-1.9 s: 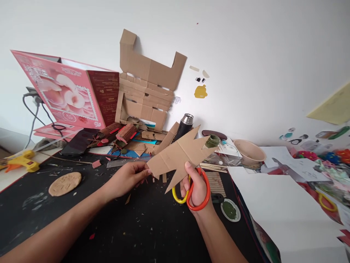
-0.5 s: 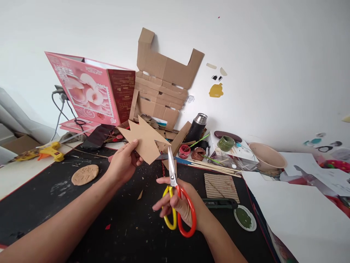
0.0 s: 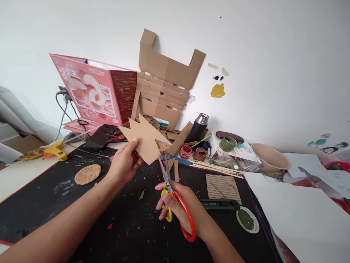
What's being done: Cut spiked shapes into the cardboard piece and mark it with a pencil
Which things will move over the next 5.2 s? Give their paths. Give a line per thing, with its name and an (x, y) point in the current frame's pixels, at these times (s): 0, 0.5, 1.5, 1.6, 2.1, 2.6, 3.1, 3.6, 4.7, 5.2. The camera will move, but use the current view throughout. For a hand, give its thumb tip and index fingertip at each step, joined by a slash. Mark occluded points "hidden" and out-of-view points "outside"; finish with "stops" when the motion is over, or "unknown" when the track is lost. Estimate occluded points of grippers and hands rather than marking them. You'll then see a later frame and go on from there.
spiked cardboard piece: (146, 138) (140, 134) (138, 130) (136, 129) (145, 135) (147, 138) stops
left hand: (141, 139)/(138, 147) (138, 136)/(138, 140) (140, 136)/(136, 150) (138, 135)/(134, 150) (146, 142)/(142, 154) (147, 145)/(143, 155) (148, 147)/(145, 156) (147, 145)/(143, 155) (151, 147)/(146, 156) (150, 146)/(145, 156)
right hand: (162, 192)/(155, 190) (160, 191)/(155, 192) (156, 197)/(154, 195) (154, 198)/(153, 196) (154, 199)/(153, 197) (155, 197)/(154, 197) (155, 198)/(154, 200) (153, 199)/(154, 202) stops

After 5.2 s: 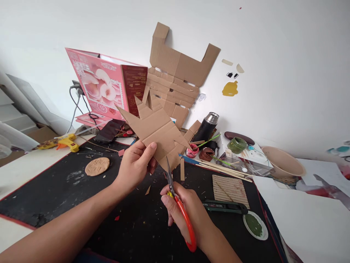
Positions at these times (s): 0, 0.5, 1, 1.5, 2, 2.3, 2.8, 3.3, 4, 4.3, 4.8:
right hand: (160, 196)/(161, 200) (159, 195)/(161, 200) (161, 193)/(164, 203) (162, 192)/(166, 202) (165, 189)/(166, 202) (165, 189)/(166, 201) (155, 204)/(163, 197) (160, 198)/(164, 195) (167, 188)/(168, 200) (166, 189)/(168, 201) (168, 189)/(173, 201)

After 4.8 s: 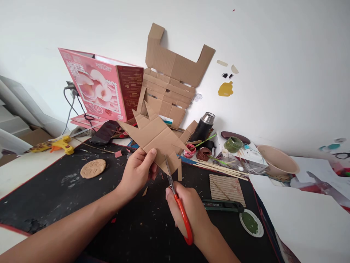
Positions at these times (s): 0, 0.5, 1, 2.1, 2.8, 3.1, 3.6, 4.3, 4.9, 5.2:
right hand: (165, 189)/(170, 201) (158, 196)/(163, 201) (155, 198)/(161, 197) (165, 190)/(168, 202) (163, 192)/(166, 201) (156, 198)/(162, 202) (152, 204)/(162, 202) (166, 190)/(169, 201) (166, 191)/(169, 201) (160, 196)/(163, 202)

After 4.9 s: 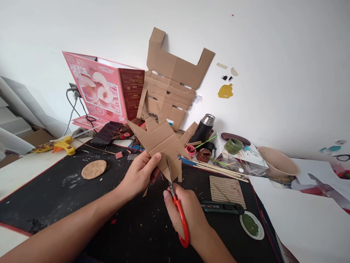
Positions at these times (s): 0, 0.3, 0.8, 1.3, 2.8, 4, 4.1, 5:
scissors with red and yellow handles: (175, 199) (174, 201) (172, 202) (173, 203) (169, 204) (168, 205) (169, 204) (174, 202)
left hand: (163, 152)/(159, 164) (164, 153)/(158, 163) (164, 152)/(158, 160) (163, 152)/(158, 160) (154, 142)/(152, 155) (154, 142)/(149, 157) (155, 143)/(151, 157) (158, 146)/(153, 159)
right hand: (166, 192)/(169, 202) (160, 197)/(163, 203) (150, 219)/(160, 198) (147, 227)/(159, 197) (143, 233)/(154, 195) (144, 234)/(152, 195) (145, 219)/(153, 198) (155, 201)/(160, 203)

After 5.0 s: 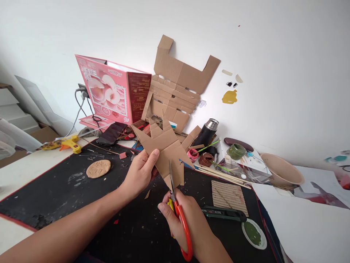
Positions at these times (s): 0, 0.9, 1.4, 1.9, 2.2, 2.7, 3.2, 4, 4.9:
spiked cardboard piece: (166, 151) (165, 152) (165, 151) (147, 134) (145, 132) (172, 164) (186, 160) (186, 161) (153, 131)
scissors with red and yellow handles: (176, 205) (175, 205) (174, 205) (167, 208) (179, 198) (192, 193) (199, 190) (201, 189) (183, 197)
left hand: (163, 148)/(157, 162) (162, 148)/(156, 162) (161, 148)/(157, 161) (143, 134)/(139, 148) (139, 129)/(133, 142) (173, 155)/(167, 161) (179, 179)/(169, 183) (178, 194)/(166, 196) (148, 136)/(146, 143)
right hand: (157, 203)/(162, 206) (160, 196)/(162, 204) (160, 195)/(161, 204) (154, 204)/(156, 209) (166, 190)/(166, 199) (184, 178)/(182, 191) (194, 174)/(188, 183) (194, 172)/(189, 183) (189, 195)/(164, 187)

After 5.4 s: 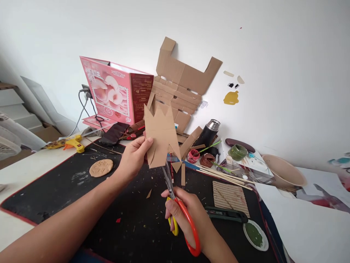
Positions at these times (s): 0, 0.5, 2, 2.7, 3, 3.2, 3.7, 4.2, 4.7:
spiked cardboard piece: (161, 136) (167, 141) (169, 143) (169, 143) (169, 144) (169, 144) (169, 145) stops
left hand: (155, 139)/(151, 149) (163, 145)/(153, 157) (165, 147)/(158, 157) (165, 147)/(160, 158) (165, 148)/(161, 157) (166, 149)/(162, 157) (166, 149)/(162, 157) (164, 149)/(163, 157) (162, 149)/(161, 158)
right hand: (166, 197)/(161, 198) (164, 199)/(162, 200) (163, 199)/(161, 201) (163, 198)/(163, 202) (163, 199)/(165, 205) (163, 199)/(164, 206) (166, 200)/(167, 206) stops

